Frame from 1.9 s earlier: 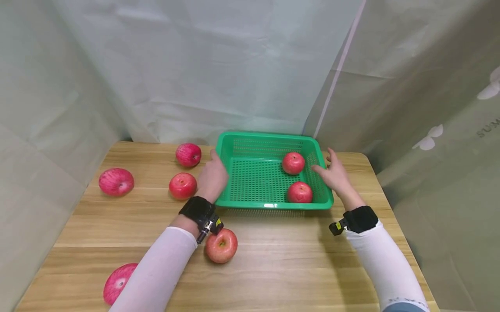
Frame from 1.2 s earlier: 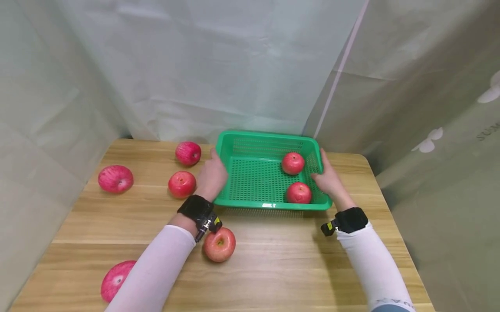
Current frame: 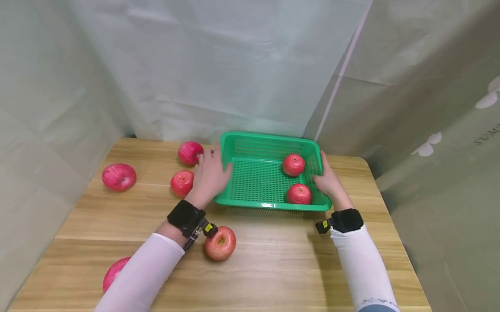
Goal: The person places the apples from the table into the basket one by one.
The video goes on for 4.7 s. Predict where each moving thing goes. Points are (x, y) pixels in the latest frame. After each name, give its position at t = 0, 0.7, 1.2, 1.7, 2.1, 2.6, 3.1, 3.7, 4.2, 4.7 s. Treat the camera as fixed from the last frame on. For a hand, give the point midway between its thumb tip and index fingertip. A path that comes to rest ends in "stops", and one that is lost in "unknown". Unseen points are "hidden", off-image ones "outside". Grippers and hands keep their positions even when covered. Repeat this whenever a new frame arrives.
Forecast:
red-yellow apple: (220, 244) (220, 244) (220, 244) (221, 245) (220, 247) (221, 247) (221, 247) (225, 247) (236, 234) (252, 213)
left hand: (216, 152) (238, 214) (233, 251) (228, 253) (226, 255) (227, 250) (226, 247) (226, 252) (237, 242) (254, 221)

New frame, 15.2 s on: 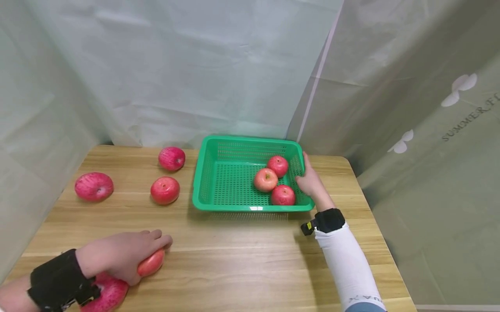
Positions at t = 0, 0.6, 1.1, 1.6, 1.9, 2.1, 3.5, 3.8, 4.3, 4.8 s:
red-orange apple: (148, 259) (155, 252) (159, 242) (167, 230) (179, 219) (183, 213) (229, 187) (235, 186) (243, 186) (250, 189)
left hand: (143, 265) (153, 261) (159, 252) (167, 238) (177, 226) (182, 221) (229, 195) (235, 193) (240, 196) (250, 195)

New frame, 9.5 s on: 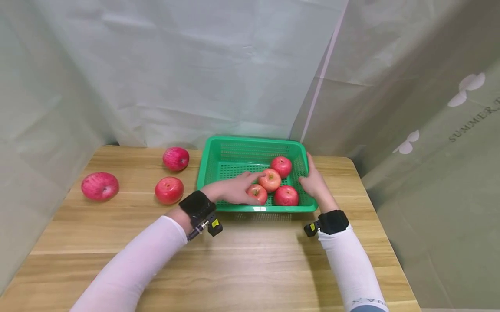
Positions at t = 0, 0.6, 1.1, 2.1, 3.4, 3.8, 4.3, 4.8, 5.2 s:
streaked crimson apple: (108, 284) (108, 284) (108, 284) (108, 284) (110, 282) (112, 284) (111, 280) (107, 272) (107, 261)
left hand: (255, 188) (242, 186) (226, 188) (145, 240) (128, 281) (124, 288) (121, 287) (120, 278) (119, 268)

